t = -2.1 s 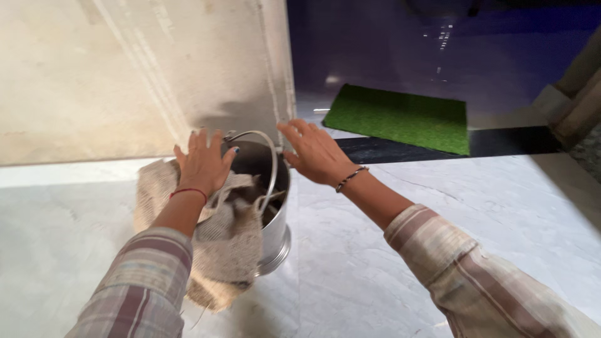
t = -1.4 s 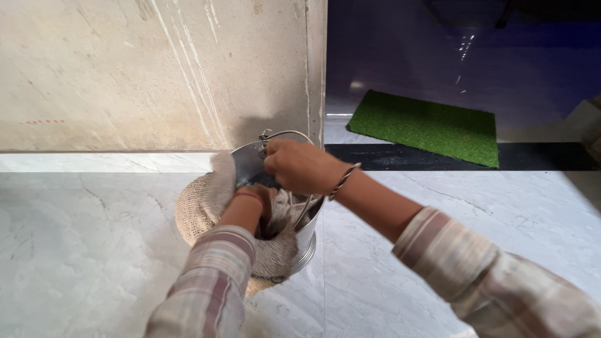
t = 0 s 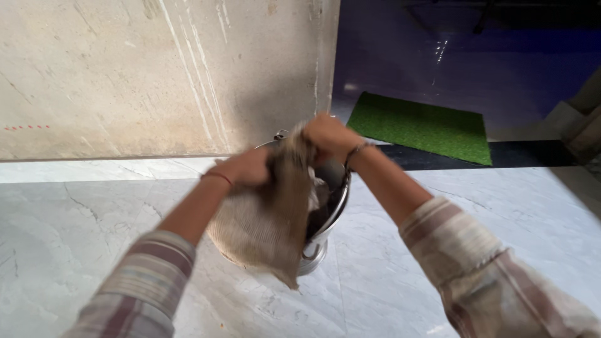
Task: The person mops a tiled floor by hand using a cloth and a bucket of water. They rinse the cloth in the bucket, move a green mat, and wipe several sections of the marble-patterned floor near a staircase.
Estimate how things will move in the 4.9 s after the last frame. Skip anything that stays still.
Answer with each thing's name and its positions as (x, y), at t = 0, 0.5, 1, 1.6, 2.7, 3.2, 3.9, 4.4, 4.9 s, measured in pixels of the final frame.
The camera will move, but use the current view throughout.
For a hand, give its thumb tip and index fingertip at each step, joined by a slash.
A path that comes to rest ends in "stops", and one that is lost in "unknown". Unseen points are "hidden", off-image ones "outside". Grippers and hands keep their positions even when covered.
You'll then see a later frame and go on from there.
brown burlap mop cloth: (270, 211) (289, 207) (286, 207) (285, 215) (287, 228) (292, 175) (277, 173) (298, 214) (286, 148)
left hand: (266, 174)/(281, 158) (281, 148)/(284, 154) (276, 219)/(286, 203) (272, 203)/(277, 191) (276, 227)/(279, 212) (298, 196)/(302, 165) (270, 145)/(273, 125) (290, 205)/(290, 197) (254, 100)/(271, 104)
right hand: (307, 132)/(307, 144) (297, 176)/(288, 163) (308, 234)/(305, 224) (301, 183)/(310, 181) (311, 228)/(302, 215) (314, 123)/(298, 113) (313, 194)/(311, 184) (317, 229)/(314, 219) (288, 202)/(299, 155)

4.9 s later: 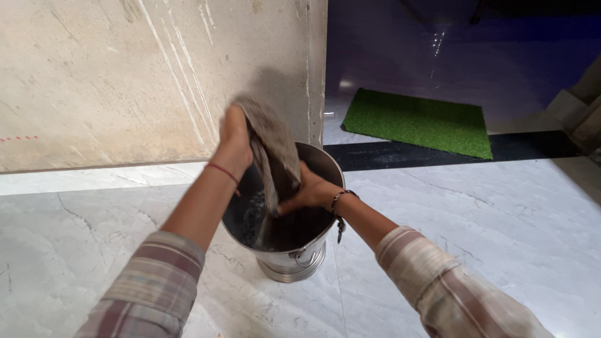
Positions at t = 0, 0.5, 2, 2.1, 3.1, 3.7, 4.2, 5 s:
brown burlap mop cloth: (274, 155) (286, 163) (277, 158) (276, 156) (278, 192) (297, 132) (457, 176) (479, 226)
left hand: (241, 106)/(259, 109) (253, 156)/(262, 166) (256, 111)/(254, 110) (250, 119)/(254, 122) (311, 169)/(294, 179) (286, 96)/(291, 107) (444, 145)/(439, 148) (437, 191)/(428, 189)
right hand: (280, 209)/(290, 160) (310, 150)/(317, 141) (301, 137)/(302, 128) (294, 138)/(294, 122) (278, 228)/(268, 226) (333, 124)/(331, 102) (498, 148)/(494, 161) (527, 229)/(533, 223)

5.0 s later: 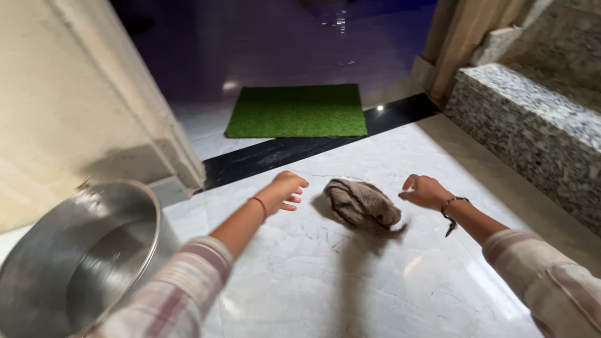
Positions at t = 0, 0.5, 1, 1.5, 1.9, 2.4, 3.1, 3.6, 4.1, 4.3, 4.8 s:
brown burlap mop cloth: (362, 204) (331, 240) (440, 232) (326, 197) (325, 202) (341, 184) (458, 188) (396, 204) (477, 182) (459, 176) (369, 154)
left hand: (307, 185)/(303, 183) (298, 195)/(297, 181) (292, 208)/(289, 194) (288, 193)/(281, 184) (315, 214)/(310, 186) (306, 205)/(282, 181) (289, 221)/(270, 182) (353, 208)/(349, 185) (369, 197)/(349, 156) (366, 195)/(344, 157) (368, 206)/(350, 173)
right hand: (397, 196)/(404, 189) (317, 254)/(322, 223) (447, 233)/(464, 214) (337, 211)/(338, 190) (353, 199)/(357, 185) (338, 176)/(341, 158) (443, 174)/(458, 170) (377, 227)/(377, 202) (463, 190)/(487, 172) (444, 169)/(458, 162) (370, 175)/(371, 155)

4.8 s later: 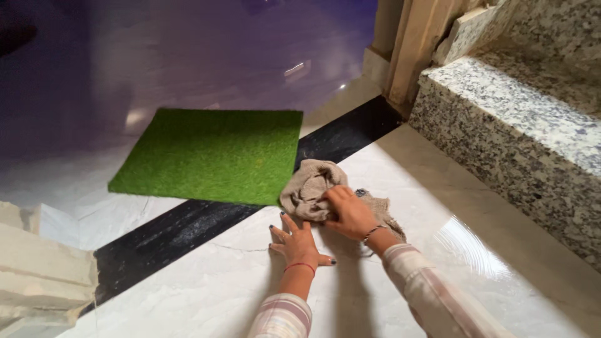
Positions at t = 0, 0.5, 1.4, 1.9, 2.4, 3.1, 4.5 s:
brown burlap mop cloth: (324, 192) (436, 244) (291, 312) stops
green artificial grass mat: (218, 155) (218, 155) (218, 155) (220, 155) (192, 159) (246, 140) (240, 180)
left hand: (331, 264)/(305, 219) (332, 268)/(309, 236) (222, 239)/(216, 226) (186, 257)/(188, 246) (187, 246)/(186, 237) (183, 217)/(170, 218) (207, 231)/(212, 225)
right hand: (328, 224)/(325, 198) (395, 243)/(422, 221) (278, 218)/(279, 214) (289, 186)/(307, 191) (273, 155)/(279, 148) (212, 8)/outside (346, 186)/(339, 179)

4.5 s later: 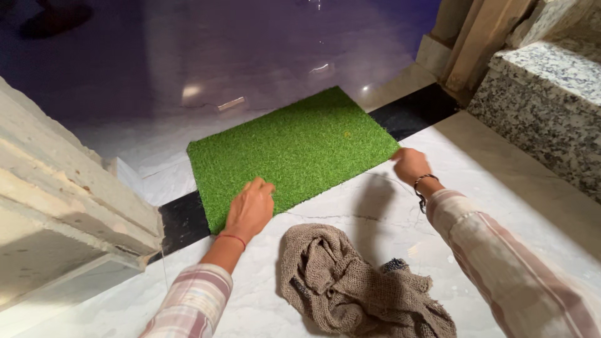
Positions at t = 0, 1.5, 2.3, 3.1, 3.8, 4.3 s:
brown burlap mop cloth: (352, 286) (278, 288) (465, 263) outside outside outside
left hand: (266, 198)/(269, 193) (173, 220)/(181, 219) (340, 240)/(336, 221) (512, 283)/(486, 218) (498, 280)/(483, 218) (476, 284)/(469, 236)
right hand: (401, 165)/(392, 159) (187, 293)/(186, 267) (470, 236)/(473, 210) outside outside/(571, 311) outside

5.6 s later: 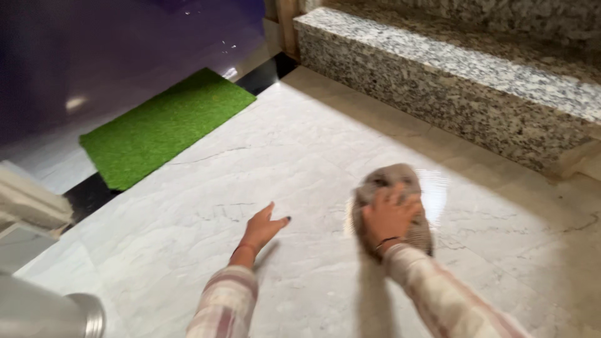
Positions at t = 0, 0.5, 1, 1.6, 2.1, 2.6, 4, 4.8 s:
brown burlap mop cloth: (393, 211) (247, 319) (297, 269) outside outside outside outside outside
steel bucket: (42, 310) (42, 310) (42, 310) (42, 310) (10, 310) (120, 227) (265, 155) (265, 155)
left hand: (291, 222)/(273, 205) (189, 289)/(191, 293) (155, 332)/(159, 333) outside outside outside/(5, 272) outside outside
right hand: (368, 209)/(386, 190) (277, 323)/(252, 301) (290, 257)/(297, 231) outside/(211, 317) (57, 265)/(82, 256) (158, 176)/(161, 169) outside/(129, 331) outside

